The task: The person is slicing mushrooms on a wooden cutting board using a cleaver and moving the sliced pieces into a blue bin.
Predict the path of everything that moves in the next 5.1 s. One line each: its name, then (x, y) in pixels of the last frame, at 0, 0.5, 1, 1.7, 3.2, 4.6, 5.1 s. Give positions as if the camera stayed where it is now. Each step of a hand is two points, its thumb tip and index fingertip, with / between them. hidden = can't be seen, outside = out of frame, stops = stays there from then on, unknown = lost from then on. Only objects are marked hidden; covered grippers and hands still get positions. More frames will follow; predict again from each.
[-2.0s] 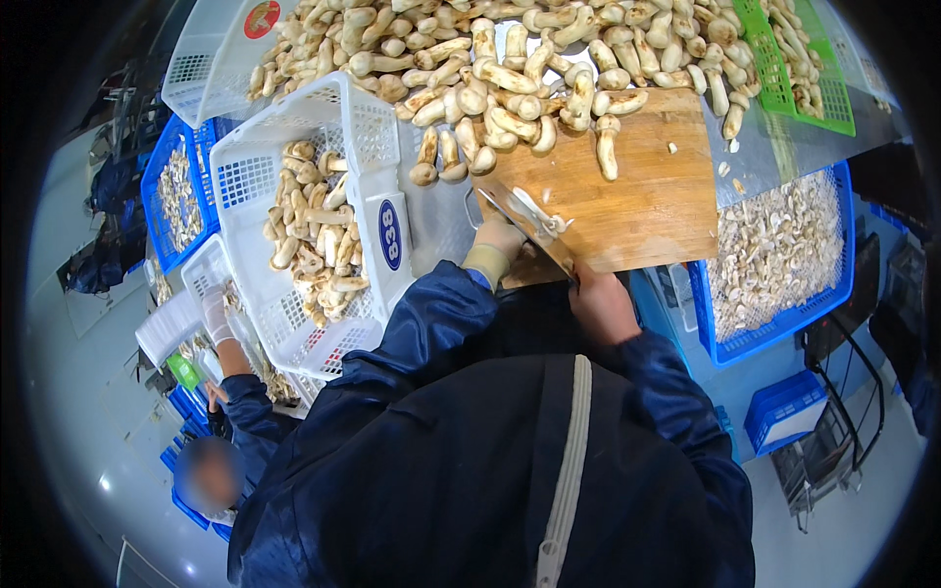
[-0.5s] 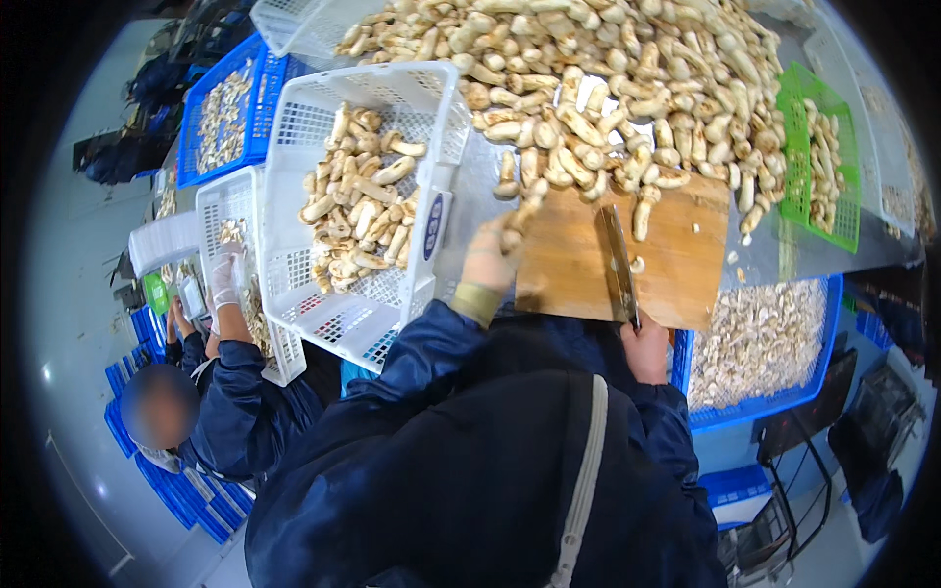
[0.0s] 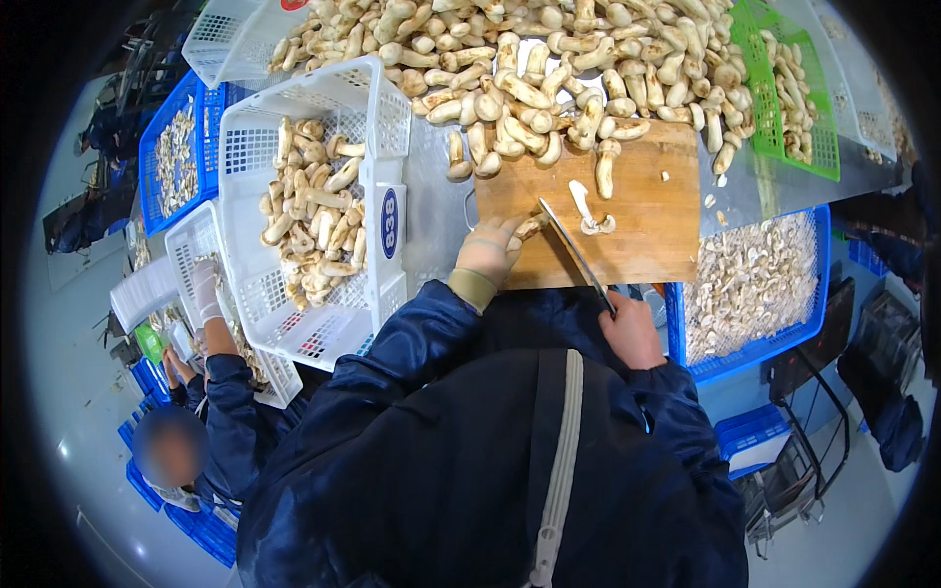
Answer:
cleaver: (573, 250) (547, 232) (523, 242) (529, 238) (526, 252) (574, 229) (574, 225)
pale mushroom: (529, 226) (526, 221) (495, 223) (507, 223) (512, 233) (466, 213) (460, 204)
left hand: (516, 245)/(520, 221) (527, 232)/(530, 233) (506, 242)/(492, 229) (518, 238)/(511, 224) (510, 229)/(520, 228) (482, 213)/(479, 207) (465, 167)/(476, 166)
right hand: (604, 307)/(601, 295) (580, 295)/(579, 284) (563, 300)/(562, 295) (568, 299)/(568, 289) (566, 312)/(571, 303) (595, 287)/(594, 270) (595, 286)/(595, 270)

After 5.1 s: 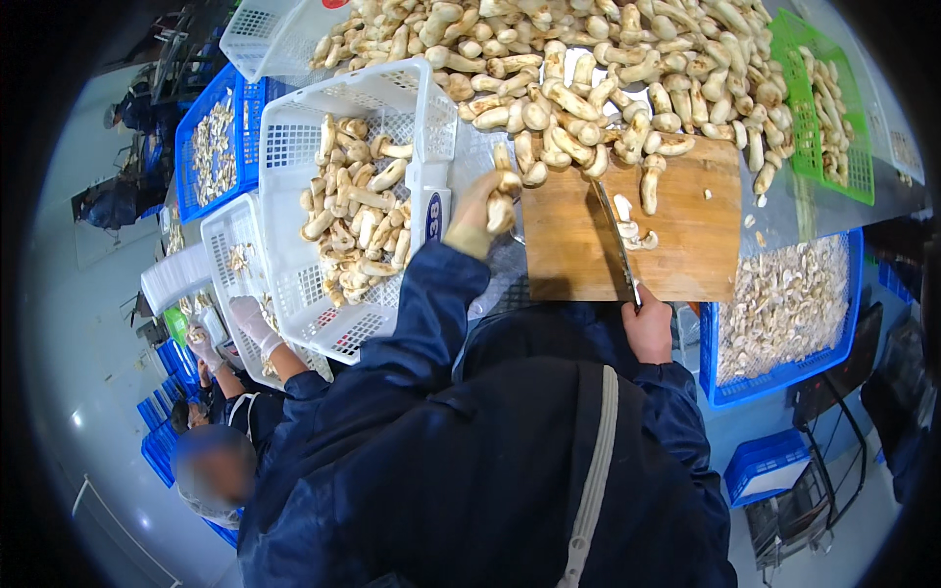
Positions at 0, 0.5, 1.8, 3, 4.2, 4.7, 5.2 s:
cleaver: (613, 238) (592, 241) (582, 262) (620, 238) (621, 243) (603, 245) (586, 245)
pale mushroom: (500, 213) (558, 279) (563, 284) hidden hidden hidden hidden
pale mushroom: (504, 166) (572, 229) (563, 235) hidden hidden hidden hidden
pale mushroom: (529, 157) (529, 157) (529, 157) (529, 157) (556, 197) (573, 223) (552, 219)
left hand: (506, 176)/(516, 175) (572, 243)/(562, 230) (570, 245)/(557, 233) (385, 196)/(365, 165) (544, 213)/(536, 200) (556, 229)/(569, 215) (563, 237)/(549, 221)
right hand: (632, 300)/(632, 284) (613, 307)/(612, 296) (601, 336)/(606, 329) (633, 300)/(636, 286) (631, 321)/(631, 303) (619, 315)/(618, 304) (606, 313)/(607, 303)

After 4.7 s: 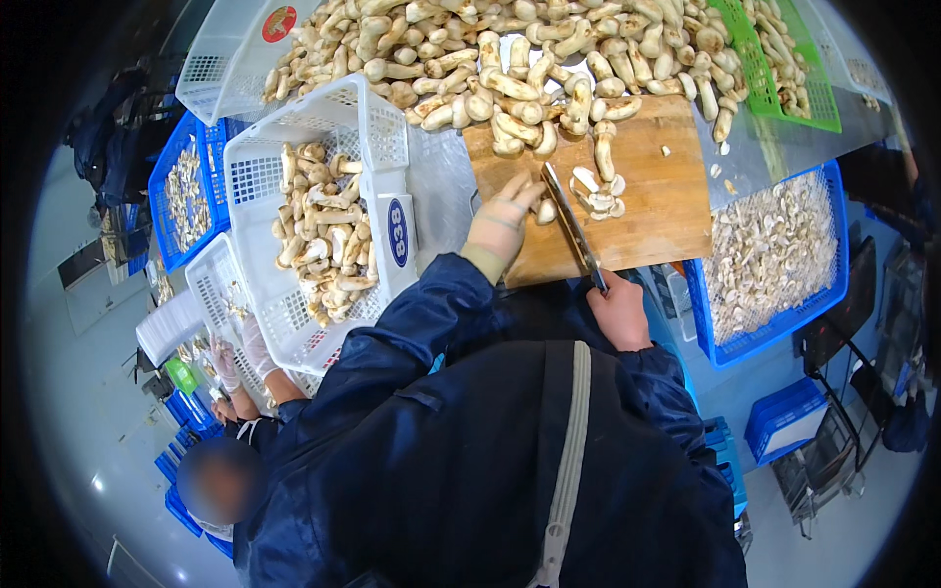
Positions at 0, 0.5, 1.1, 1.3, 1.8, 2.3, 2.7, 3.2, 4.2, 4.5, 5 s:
cleaver: (570, 220) (554, 223) (537, 239) (530, 237) (534, 234) (555, 210) (554, 239) (573, 210) (566, 225) (541, 222) (533, 237)
pale mushroom: (538, 204) (517, 203) (517, 208) (514, 205) (515, 207) (507, 218) (515, 221) (425, 201) hidden hidden hidden
pale mushroom: (506, 143) (506, 143) (506, 143) (506, 143) (506, 143) (506, 143) (506, 143) (506, 143) (517, 196) (530, 220) (520, 223)
left hand: (522, 213)/(533, 197) (531, 220)/(516, 207) (529, 224)/(516, 195) (520, 217)/(520, 204) (525, 211)/(528, 203) (512, 231)/(501, 217) (513, 239)/(507, 221) (432, 220)/(424, 193) (509, 194)/(514, 184) (539, 237)/(528, 224) (537, 240)/(524, 218)
right hand: (598, 288)/(596, 277) (584, 288)/(585, 278) (576, 307)/(582, 292) (574, 311)/(581, 296) (573, 304)/(579, 295) (582, 274)/(584, 269) (595, 299)/(594, 289) (598, 267)/(598, 259) (597, 286)/(595, 274) (577, 280)/(578, 272) (572, 301)/(576, 294)

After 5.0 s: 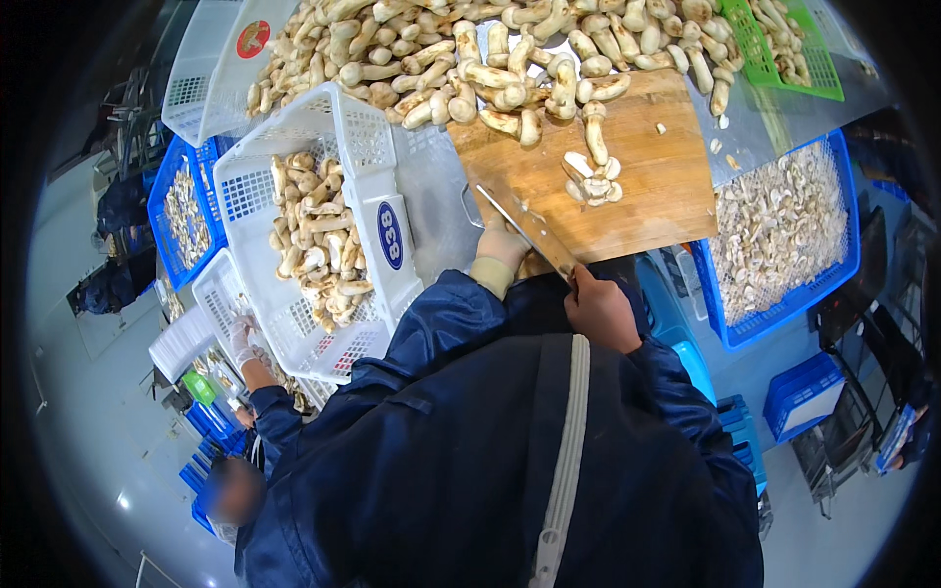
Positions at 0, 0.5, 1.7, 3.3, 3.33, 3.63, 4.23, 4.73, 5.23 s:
cleaver: (526, 229) (533, 244) (565, 203) (548, 242) (549, 243) (546, 244) (546, 244) (552, 250) (518, 200)
pale mushroom: (500, 122) (500, 122) (494, 125) (513, 208) stops
left hand: (534, 230)/(518, 209) (523, 217)/(529, 210) (495, 154)/(497, 139) (529, 227)/(521, 210) (529, 227)/(522, 210) (530, 227)/(525, 212) (530, 225)/(522, 214) stops
right hand: (572, 292)/(576, 284) (583, 311)/(590, 291) (597, 264)/(598, 244) (601, 307)/(605, 292) (604, 308)/(607, 293) (601, 304)/(602, 291) (602, 303)/(601, 290) (605, 314)/(604, 300) (573, 253)/(573, 245)

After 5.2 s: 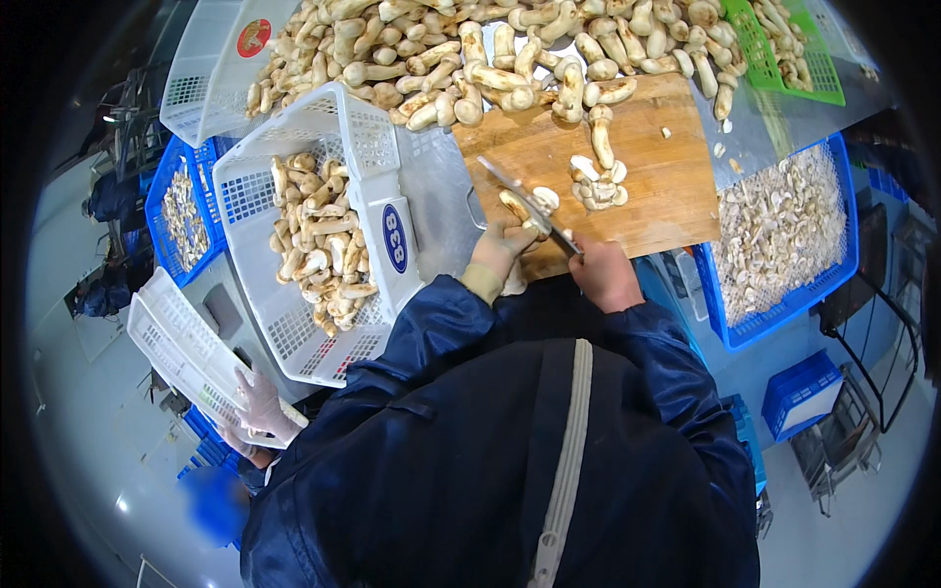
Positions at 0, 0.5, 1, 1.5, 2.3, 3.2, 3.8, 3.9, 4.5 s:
cleaver: (525, 203) (574, 194) (576, 193) (570, 191) (545, 196) (536, 225) (539, 235) stops
pale mushroom: (468, 104) (468, 104) (467, 109) (493, 153) (520, 194) stops
left hand: (530, 230)/(526, 223) (510, 216)/(495, 201) (474, 133)/(445, 111) (475, 153)/(499, 142) (519, 203)/(508, 202) (520, 192)/(520, 185) (529, 205)/(521, 200) (530, 204)/(521, 200) (528, 204)/(515, 192)
right hand: (579, 256)/(578, 248) (606, 251)/(604, 237) (606, 250)/(605, 236) (602, 253)/(601, 240) (582, 259)/(581, 249) (579, 295)/(585, 282) (580, 310)/(588, 282) (578, 306)/(586, 283) (581, 309)/(587, 293)

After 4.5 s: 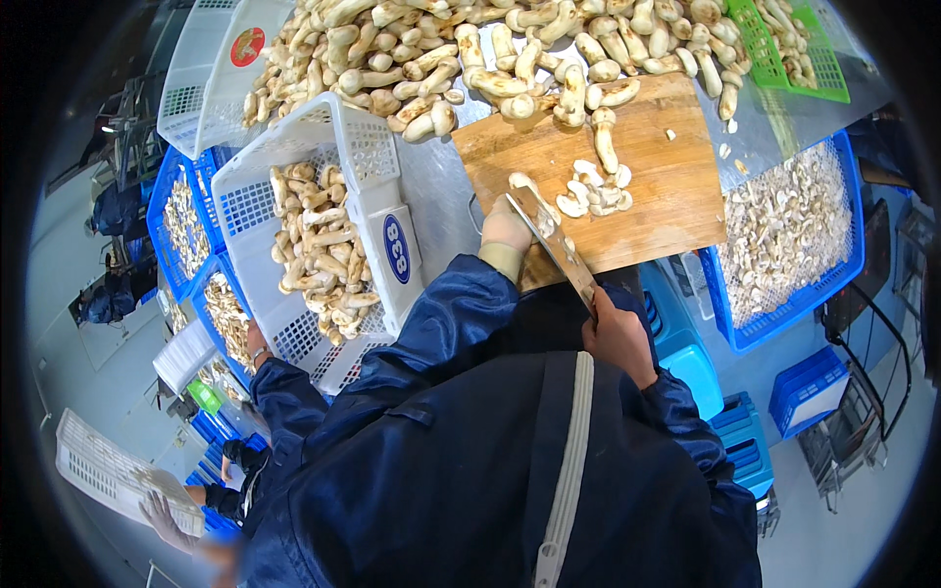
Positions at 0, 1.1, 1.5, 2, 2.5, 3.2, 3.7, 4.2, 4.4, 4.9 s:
cleaver: (551, 243) (578, 190) (578, 192) (582, 194) (552, 193) (555, 202) (569, 219) (561, 207) (557, 225) (550, 210)
pale mushroom: (526, 193) (240, 230) hidden hidden hidden hidden hidden hidden hidden hidden
pale mushroom: (419, 128) (419, 128) (421, 110) (513, 204) (513, 203) (534, 199) (542, 195) (546, 192) (537, 195) (540, 198)
left hand: (533, 208)/(520, 195) (397, 175)/(399, 150) (473, 114)/(448, 102) (493, 209)/(500, 194) (495, 208)/(498, 194) (551, 222)/(527, 196) (569, 208)/(534, 191) (563, 208)/(536, 192) stops
right hand: (587, 315)/(594, 299) (610, 252)/(609, 235) (608, 253)/(609, 235) (610, 263)/(609, 244) (588, 256)/(591, 249) (590, 262)/(590, 254) (613, 285)/(613, 258) (600, 267)/(605, 253) (602, 291)/(607, 275) (590, 271)/(592, 261)

